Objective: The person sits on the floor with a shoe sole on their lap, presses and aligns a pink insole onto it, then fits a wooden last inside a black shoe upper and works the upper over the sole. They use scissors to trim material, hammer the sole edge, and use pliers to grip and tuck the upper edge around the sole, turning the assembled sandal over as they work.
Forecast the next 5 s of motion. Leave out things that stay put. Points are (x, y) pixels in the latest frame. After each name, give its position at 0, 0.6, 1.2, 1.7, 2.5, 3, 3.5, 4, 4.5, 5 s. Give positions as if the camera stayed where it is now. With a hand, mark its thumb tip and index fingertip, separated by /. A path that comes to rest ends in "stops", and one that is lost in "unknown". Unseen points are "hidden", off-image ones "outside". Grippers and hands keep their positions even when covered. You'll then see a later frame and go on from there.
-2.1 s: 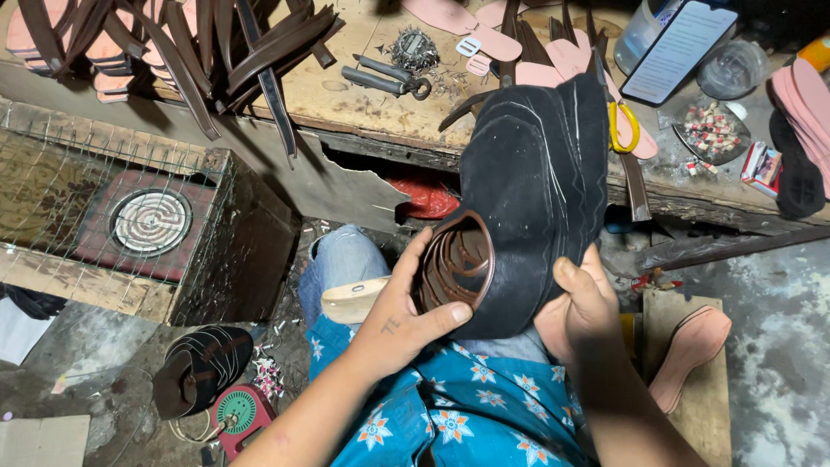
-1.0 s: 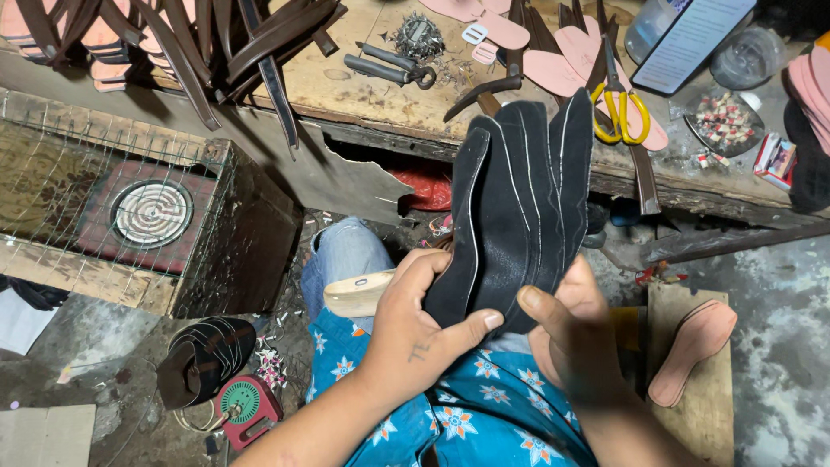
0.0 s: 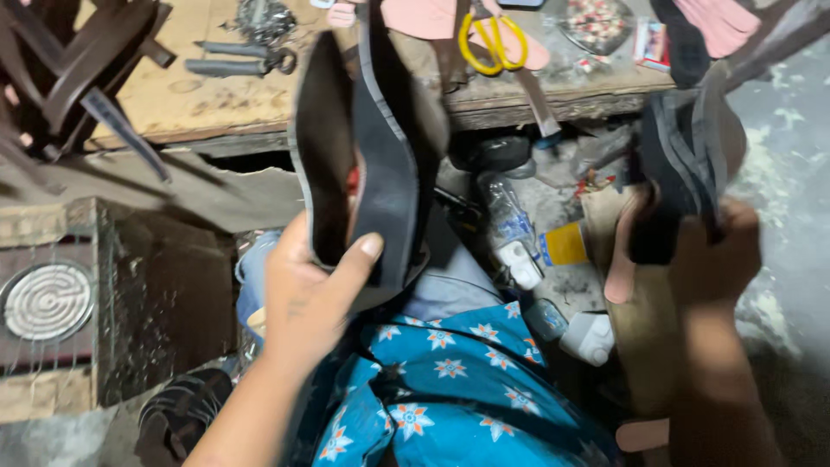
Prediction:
black shoe upper with brown trim: (324, 162) (415, 199) (96, 245) (393, 242) (471, 256) (310, 275) (238, 286) outside (58, 325) (57, 323)
black shoe upper with brown trim: (396, 156) (446, 197) (555, 183) (531, 320) (686, 266) hidden hidden hidden hidden hidden
stack of black shoe uppers: (687, 169) (672, 279) (672, 279) (672, 279) (672, 279) hidden hidden hidden hidden hidden
left hand: (373, 243)/(371, 205) (456, 282)/(420, 221) (177, 268)/(144, 243) (462, 331)/(463, 297) (345, 287)/(344, 244) (132, 368)/(166, 307) (170, 411)/(137, 369) outside (38, 401)/(62, 393) (39, 383)/(56, 377)
right hand: (701, 215)/(717, 203) (584, 251)/(579, 245) (550, 228)/(558, 220) (505, 284)/(516, 250) (603, 237)/(602, 223) (395, 259)/(356, 220) (310, 210)/(308, 209) (375, 204)/(372, 190) stops

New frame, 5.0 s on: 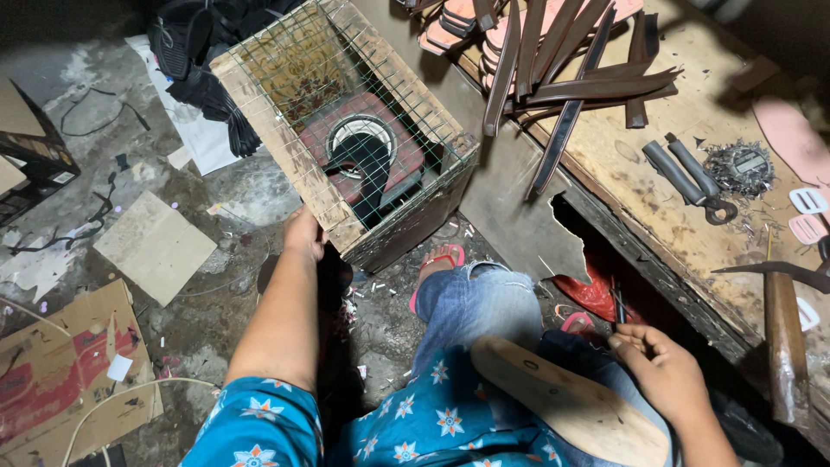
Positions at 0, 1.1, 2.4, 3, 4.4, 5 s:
black shoe upper with brown trim: (361, 169) (339, 143) (353, 163) (375, 151) (212, 200) (606, 398)
left hand: (318, 188)/(324, 193) (305, 177)/(319, 171) (322, 190)/(316, 194) (340, 166)/(338, 168) (175, 260)/(202, 252) (506, 374)/(513, 353)
right hand: (619, 345)/(619, 333) (622, 349)/(625, 338) (625, 349)/(624, 335) (622, 348)/(623, 338) (654, 364)/(659, 355) (712, 461)/(695, 435)

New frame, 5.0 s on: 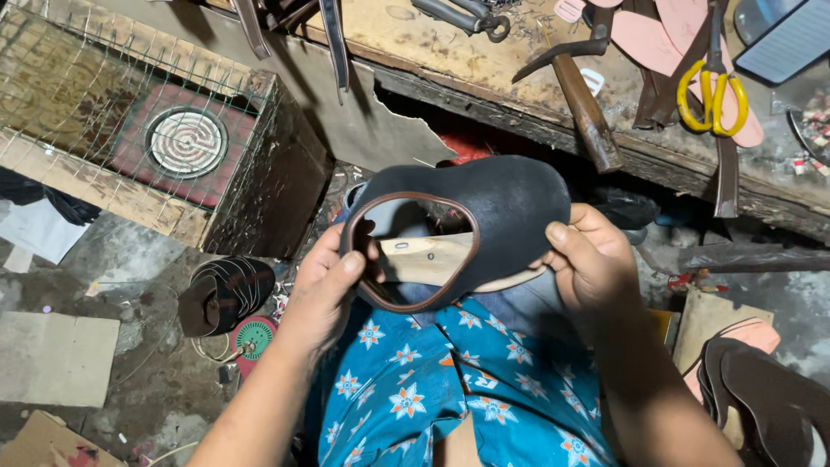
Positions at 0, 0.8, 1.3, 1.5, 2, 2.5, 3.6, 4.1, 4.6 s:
black shoe upper with brown trim: (460, 227) (455, 257) (461, 263) (462, 263) (495, 249) (494, 249) (515, 246) (472, 255) (466, 242)
wooden shoe last with pink insole: (434, 259) (436, 257) (445, 262) (446, 264) (483, 246) (482, 248) (497, 262) (465, 295) (460, 281)
left hand: (361, 254)/(375, 238) (360, 245)/(368, 245) (367, 253)/(366, 248) (369, 261)/(367, 248) (394, 235)/(403, 233) (398, 241)/(403, 240) (409, 306)/(423, 261) (479, 193)/(478, 163) (470, 149)/(463, 149)
right hand: (558, 227)/(541, 216) (549, 244)/(550, 249) (545, 257)/(554, 266) (547, 257)/(557, 262) (584, 242)/(590, 249) (583, 242)/(589, 245) (617, 198)/(621, 209) (475, 134)/(484, 127) (464, 113)/(467, 111)

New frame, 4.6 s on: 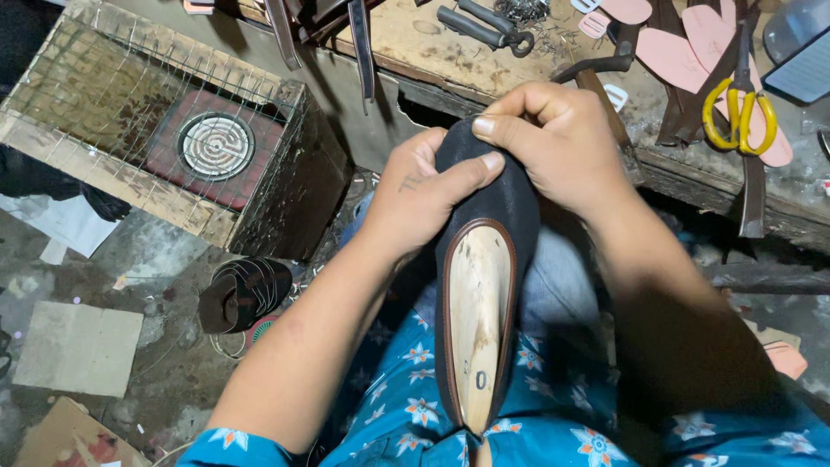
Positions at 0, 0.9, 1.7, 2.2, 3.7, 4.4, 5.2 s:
black shoe upper with brown trim: (485, 253) (403, 205) (374, 153) (425, 194) (425, 219) (396, 178) (406, 184)
wooden shoe last with pink insole: (479, 292) (398, 199) (370, 146) (429, 198) (432, 223) (396, 185) (404, 189)
grey-handled pliers: (486, 27) (486, 27) (486, 27) (486, 27) (486, 27) (485, 25) (496, 1)
left hand: (493, 164)/(485, 163) (366, 133)/(372, 139) (382, 144)/(363, 126) (476, 243)/(454, 188) (443, 234)/(443, 206) (405, 178)/(409, 155) (413, 180)/(419, 155)
right hand: (488, 128)/(490, 125) (469, 259)/(457, 250) (437, 204)/(439, 142) (466, 189)/(495, 130) (452, 185)/(440, 164) (512, 60)/(523, 37) (517, 14)/outside

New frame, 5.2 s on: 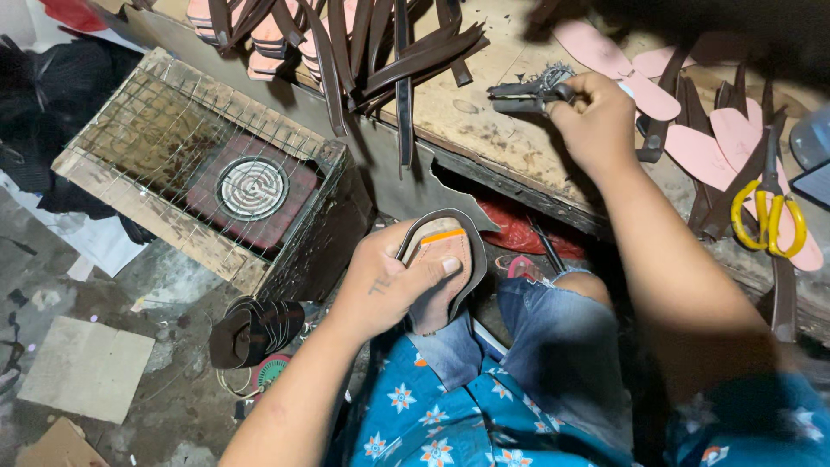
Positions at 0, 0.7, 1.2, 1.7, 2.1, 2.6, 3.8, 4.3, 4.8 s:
black shoe upper with brown trim: (441, 266) (438, 263) (452, 289) (475, 309) (464, 304) (441, 281) (463, 312) (475, 328) (467, 304)
wooden shoe last with pink insole: (438, 270) (435, 268) (449, 291) (479, 311) (468, 304) (443, 281) (449, 297) (460, 312) (449, 289)
grey-handled pliers: (534, 93) (583, 136) (567, 289) (526, 298) (526, 280) (565, 305) (579, 358) (605, 389) (565, 348)
left hand: (449, 264)/(455, 237) (448, 257)/(451, 232) (459, 295)/(473, 258) (497, 332)/(500, 310) (482, 317)/(487, 290) (448, 295)/(451, 251) (517, 332)/(537, 291) (536, 364)/(563, 328) (517, 324)/(530, 287)
right hand: (552, 104)/(562, 87) (567, 115)/(571, 106) (548, 281)/(547, 276) (488, 289)/(493, 274) (486, 270)/(501, 259) (539, 312)/(546, 299) (572, 404)/(557, 377) (604, 441)/(593, 406) (551, 379)/(572, 353)

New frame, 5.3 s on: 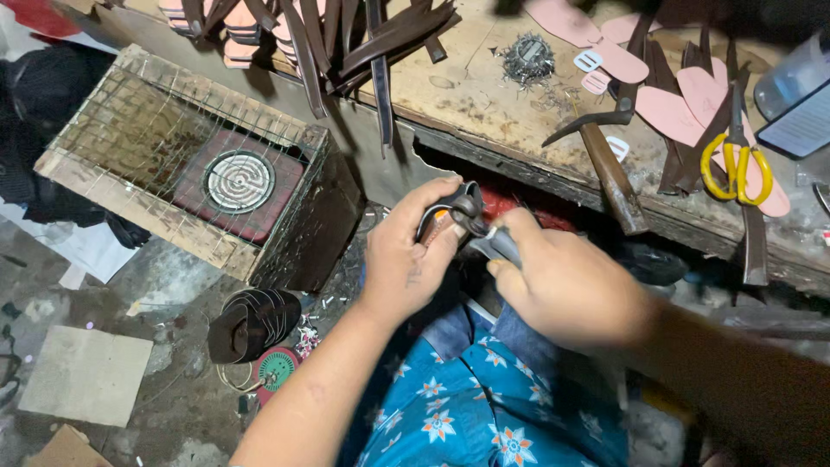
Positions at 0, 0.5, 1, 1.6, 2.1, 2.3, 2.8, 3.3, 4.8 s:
black shoe upper with brown trim: (444, 223) (397, 207) (382, 208) (380, 229) (376, 228) (380, 222) (410, 224) (468, 231) (476, 278)
wooden shoe last with pink insole: (438, 228) (398, 222) (390, 220) (386, 232) (381, 235) (382, 231) (412, 221) (463, 235) (477, 273)
grey-handled pliers: (488, 236) (412, 201) (385, 194) (390, 252) (405, 264) (492, 319) (557, 383) stops
wooden-handled hammer: (608, 169) (608, 169) (608, 169) (608, 169) (608, 169) (608, 169) (605, 161) (656, 166) (638, 170)
left hand: (455, 226)/(449, 184) (380, 189)/(391, 156) (355, 166)/(363, 148) (359, 203)/(359, 182) (349, 199)/(349, 181) (351, 190)/(348, 165) (386, 205)/(388, 172) (464, 231)/(465, 192) (528, 306)/(491, 261)
right hand: (499, 272)/(510, 237) (421, 230)/(439, 210) (395, 222)/(418, 209) (410, 278)/(421, 256) (435, 292)/(426, 258) (517, 338)/(507, 303) (591, 231)/(627, 199) (624, 223)/(656, 211) (639, 211)/(664, 175)

